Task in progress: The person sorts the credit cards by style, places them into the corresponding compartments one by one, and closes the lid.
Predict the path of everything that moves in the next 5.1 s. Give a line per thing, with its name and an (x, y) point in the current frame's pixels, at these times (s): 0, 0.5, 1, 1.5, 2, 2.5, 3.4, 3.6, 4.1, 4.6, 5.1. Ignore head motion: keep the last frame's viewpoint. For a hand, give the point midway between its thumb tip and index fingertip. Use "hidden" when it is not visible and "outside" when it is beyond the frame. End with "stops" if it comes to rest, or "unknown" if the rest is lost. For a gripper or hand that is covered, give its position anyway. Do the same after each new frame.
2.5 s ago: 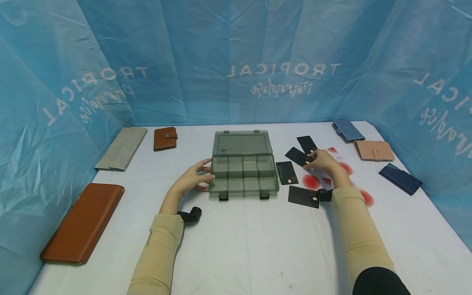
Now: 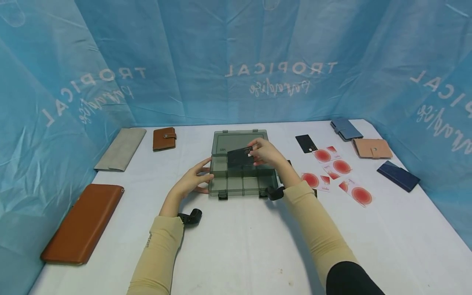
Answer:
black credit card: (240, 158) (233, 162) (227, 165) (227, 168) stops
black credit card: (288, 166) (288, 166) (288, 166) (288, 166) (288, 166) (288, 166) (288, 166) (288, 166) (286, 172) (292, 169) (297, 164)
right hand: (244, 148) (235, 154) (231, 159) (229, 162) (230, 163) (229, 160) (278, 147) (282, 154) (279, 167) (287, 164) (295, 155)

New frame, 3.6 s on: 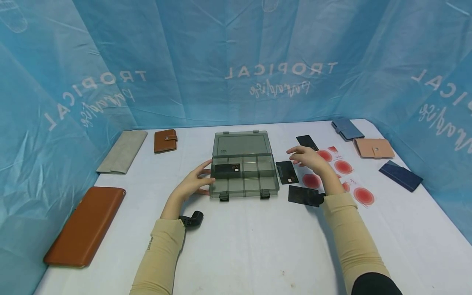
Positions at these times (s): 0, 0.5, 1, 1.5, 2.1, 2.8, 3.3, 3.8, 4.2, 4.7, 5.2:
black credit card: (287, 172) (287, 173) (292, 170) (298, 165) (287, 150) (257, 154) (242, 160) (235, 163) (230, 166) (228, 171) (228, 171)
right hand: (283, 155) (280, 168) (288, 165) (296, 155) (287, 140) (259, 144) (245, 151) (238, 155) (235, 158) (234, 161) (239, 152)

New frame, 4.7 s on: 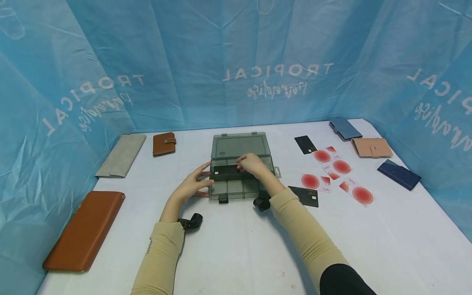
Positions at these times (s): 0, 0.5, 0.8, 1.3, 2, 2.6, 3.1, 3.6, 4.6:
black credit card: (305, 144) (305, 144) (305, 144) (305, 143) (304, 142) (301, 144) (292, 149) (288, 148) (265, 148)
right hand: (233, 162) (237, 154) (254, 144) (285, 140) (299, 144) (299, 145) (290, 152) (288, 146) (267, 142)

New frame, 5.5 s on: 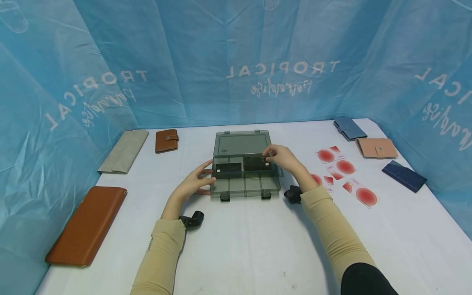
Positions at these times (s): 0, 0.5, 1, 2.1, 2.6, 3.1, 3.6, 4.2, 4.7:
black credit card: (304, 196) (304, 196) (304, 196) (304, 196) (305, 196) (305, 196) (303, 194) (297, 183) (297, 183)
right hand: (259, 156) (260, 158) (263, 158) (283, 175) (298, 193) (303, 196) (302, 194) (294, 185) (294, 180)

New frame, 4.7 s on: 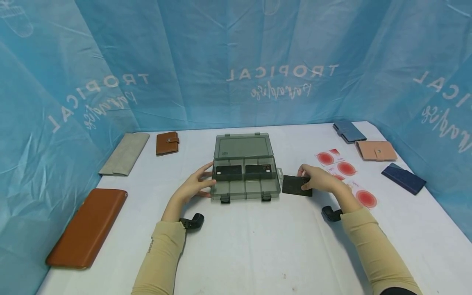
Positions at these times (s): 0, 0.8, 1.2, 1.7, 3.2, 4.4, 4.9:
black credit card: (297, 185) (284, 155) (266, 157) (259, 166) (261, 171) stops
right hand: (294, 182) (285, 152) (269, 151) (260, 157) (269, 154) (312, 175) (313, 176)

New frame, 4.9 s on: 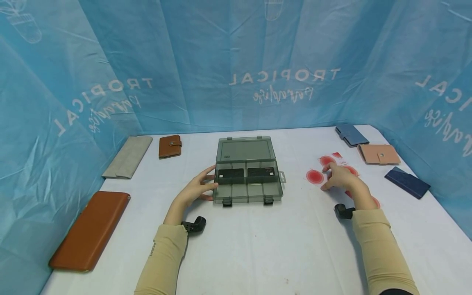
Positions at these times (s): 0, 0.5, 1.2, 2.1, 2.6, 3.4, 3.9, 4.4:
white card with red circle: (319, 178) (321, 171) (296, 155) (248, 172) (235, 188) (229, 191) stops
right hand: (316, 179) (316, 174) (295, 157) (250, 167) (236, 181) (233, 185) (235, 181) (275, 156)

